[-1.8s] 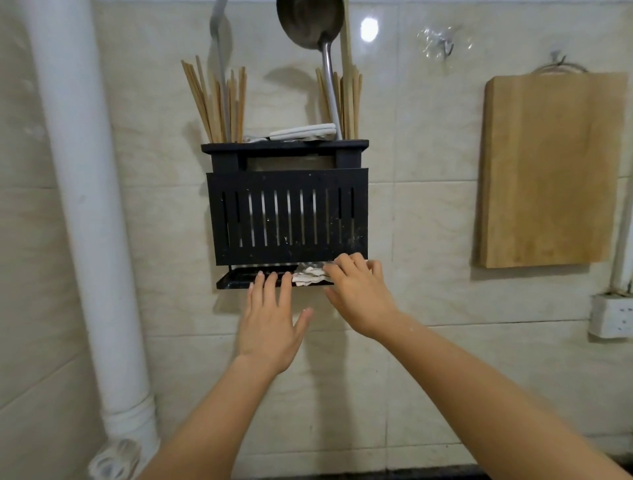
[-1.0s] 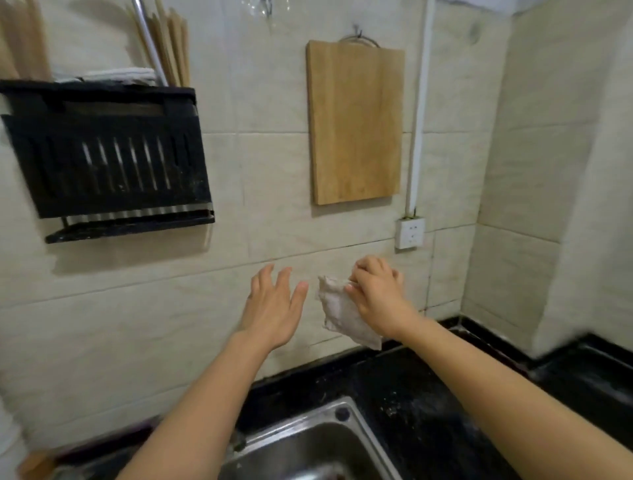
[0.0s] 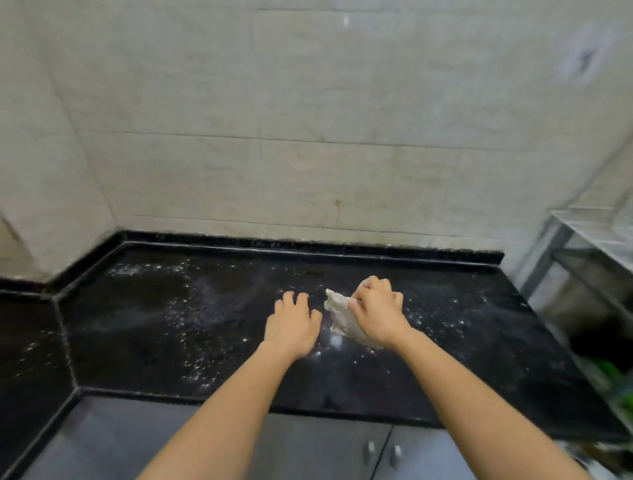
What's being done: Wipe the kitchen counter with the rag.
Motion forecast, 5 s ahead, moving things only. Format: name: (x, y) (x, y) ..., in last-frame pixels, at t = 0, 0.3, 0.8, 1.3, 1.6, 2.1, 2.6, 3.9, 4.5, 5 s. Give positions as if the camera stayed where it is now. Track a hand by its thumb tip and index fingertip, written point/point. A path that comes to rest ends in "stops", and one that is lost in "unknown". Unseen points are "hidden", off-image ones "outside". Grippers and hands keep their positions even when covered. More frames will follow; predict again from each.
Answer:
off-white cloth rag: (344, 318) (419, 292) (491, 278) (504, 286) (499, 294) (466, 276) (489, 277) (493, 281) (550, 350) (536, 339)
left hand: (314, 307)/(304, 293) (394, 289)/(384, 281) (443, 308)/(426, 297) (438, 303)/(417, 290) (425, 297)/(399, 287) (425, 300)/(399, 290) (427, 298)/(400, 289) (435, 303)/(410, 294) (495, 360)/(457, 342) (499, 363)/(455, 348)
right hand: (352, 297)/(354, 306) (427, 282)/(426, 290) (498, 267)/(497, 275) (507, 296)/(510, 301) (494, 292)/(497, 282) (459, 275)/(464, 265) (483, 275)/(488, 267) (488, 283)/(482, 274) (547, 354)/(530, 339) (534, 343)/(518, 328)

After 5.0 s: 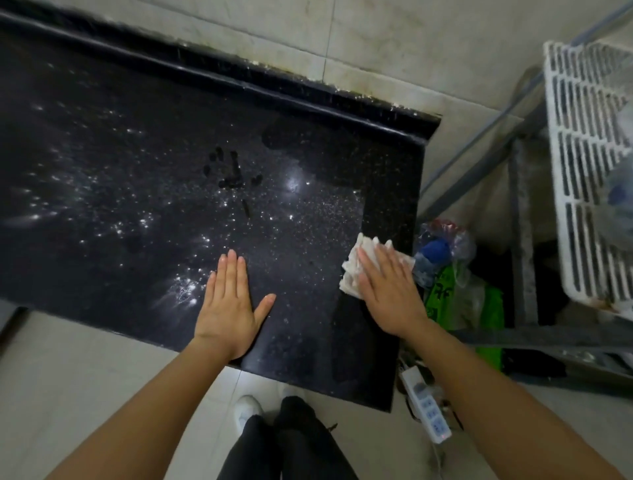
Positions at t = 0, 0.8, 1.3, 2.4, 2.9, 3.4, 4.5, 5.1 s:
off-white cloth rag: (372, 266) (342, 244) (356, 197) (319, 178) (294, 188) (360, 276) (290, 267) (288, 334)
left hand: (271, 293)/(237, 254) (272, 291)/(237, 254) (270, 289)/(235, 253) (271, 290)/(239, 263) (269, 290)/(234, 252) (263, 301)/(221, 268) (219, 321)/(164, 302) (203, 321)/(158, 300)
right hand: (363, 272)/(362, 244) (333, 254)/(325, 229) (348, 203)/(346, 183) (309, 183)/(307, 164) (283, 194)/(280, 172) (349, 288)/(346, 255) (279, 276)/(272, 248) (278, 349)/(269, 316)

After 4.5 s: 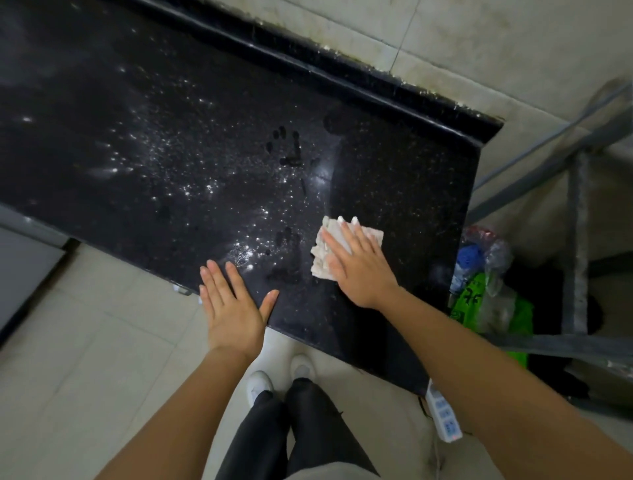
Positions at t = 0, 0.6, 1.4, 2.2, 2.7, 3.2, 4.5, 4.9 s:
off-white cloth rag: (342, 247) (335, 310) (313, 189) (279, 277) (332, 168) (346, 111) (347, 106) (269, 76)
left hand: (274, 288)/(224, 264) (261, 285)/(220, 260) (204, 260)/(155, 241) (201, 257)/(153, 239) (229, 185)/(193, 158) (247, 150)/(211, 123) (243, 142)/(208, 123) (242, 141)/(207, 121)
right hand: (333, 254)/(326, 228) (326, 321)/(318, 291) (300, 195)/(305, 173) (271, 288)/(258, 260) (320, 173)/(321, 152) (332, 110)/(340, 97) (333, 97)/(355, 92) (250, 76)/(260, 62)

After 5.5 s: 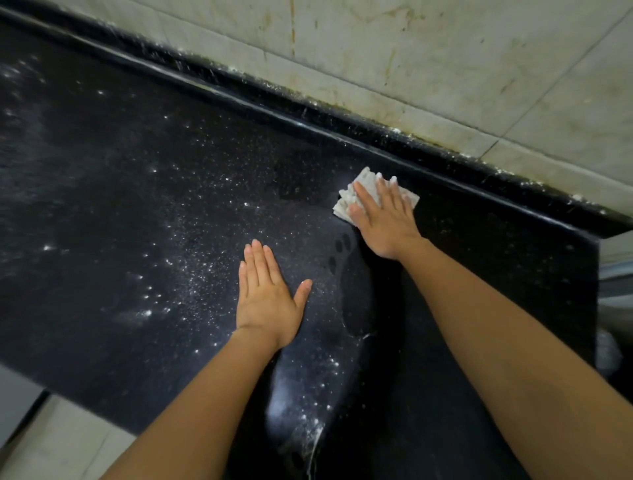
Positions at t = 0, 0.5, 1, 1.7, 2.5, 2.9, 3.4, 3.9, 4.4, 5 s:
off-white cloth rag: (372, 196) (349, 306) (331, 174) (353, 296) (247, 422) (343, 429) outside (244, 439) (320, 299) (231, 395)
left hand: (307, 276)/(260, 243) (303, 278)/(262, 242) (301, 276)/(259, 241) (255, 338)/(216, 301) (176, 410)/(131, 374) (174, 413)/(130, 377) (174, 415)/(131, 377) (176, 410)/(131, 372) (172, 411)/(129, 373) (169, 410)/(128, 371)
right hand: (352, 206)/(355, 184) (343, 328)/(323, 296) (315, 183)/(315, 160) (334, 312)/(330, 276) (222, 442)/(226, 391) (315, 451)/(326, 393) outside/(309, 458) (227, 455)/(224, 405) (299, 307)/(310, 273) (212, 419)/(208, 369)

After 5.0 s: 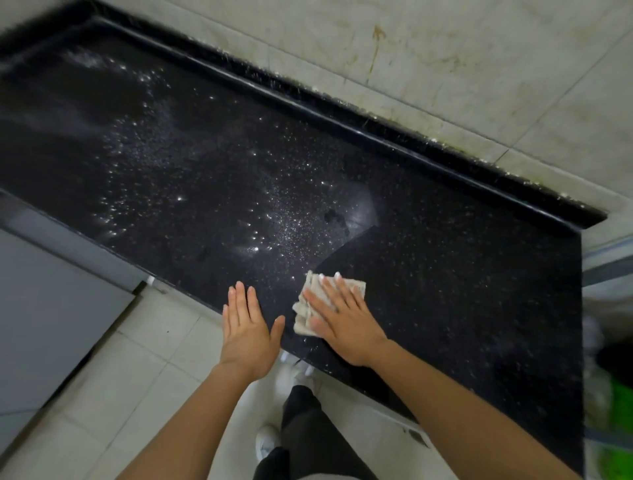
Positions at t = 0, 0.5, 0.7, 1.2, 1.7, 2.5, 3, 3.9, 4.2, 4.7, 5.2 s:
off-white cloth rag: (325, 303) (380, 219) (382, 187) (351, 205) (360, 202) (305, 214) (404, 169) (321, 154) (379, 159) (257, 196) (376, 159)
left hand: (279, 311)/(247, 284) (284, 250)/(227, 226) (286, 248)/(229, 225) stops
right hand: (313, 316)/(307, 286) (368, 223)/(370, 204) (369, 191)/(376, 176) (340, 211)/(340, 193) (351, 209)/(346, 190) (295, 224)/(290, 202) (390, 164)/(408, 159) (311, 163)/(315, 146) (362, 157)/(380, 150) (249, 207)/(245, 184) (360, 159)/(375, 150)

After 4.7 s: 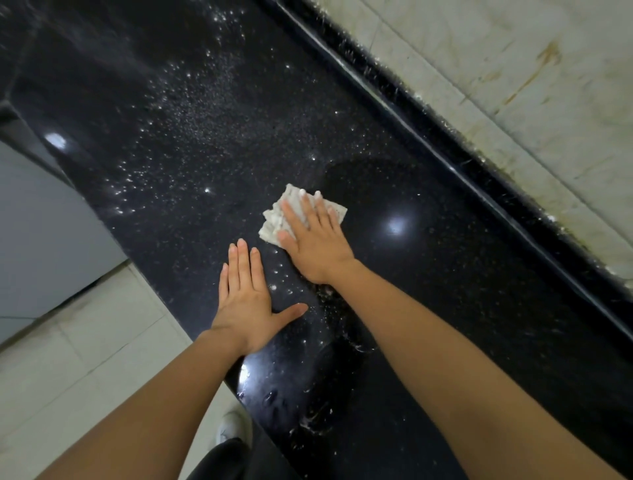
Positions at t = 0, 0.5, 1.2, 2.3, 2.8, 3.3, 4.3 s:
off-white cloth rag: (298, 217) (462, 211) (378, 300) (259, 377) (377, 264) (264, 349) (247, 297)
left hand: (310, 301)/(250, 243) (309, 301)/(250, 243) (246, 311)/(212, 260) (206, 332)/(181, 275) (200, 335)/(178, 275) (200, 335)/(179, 277) (181, 328)/(179, 274)
right hand: (284, 229)/(289, 196) (442, 206)/(464, 198) (357, 310)/(373, 278) (233, 393)/(253, 345) (355, 267)/(376, 246) (241, 367)/(250, 323) (223, 312)/(240, 271)

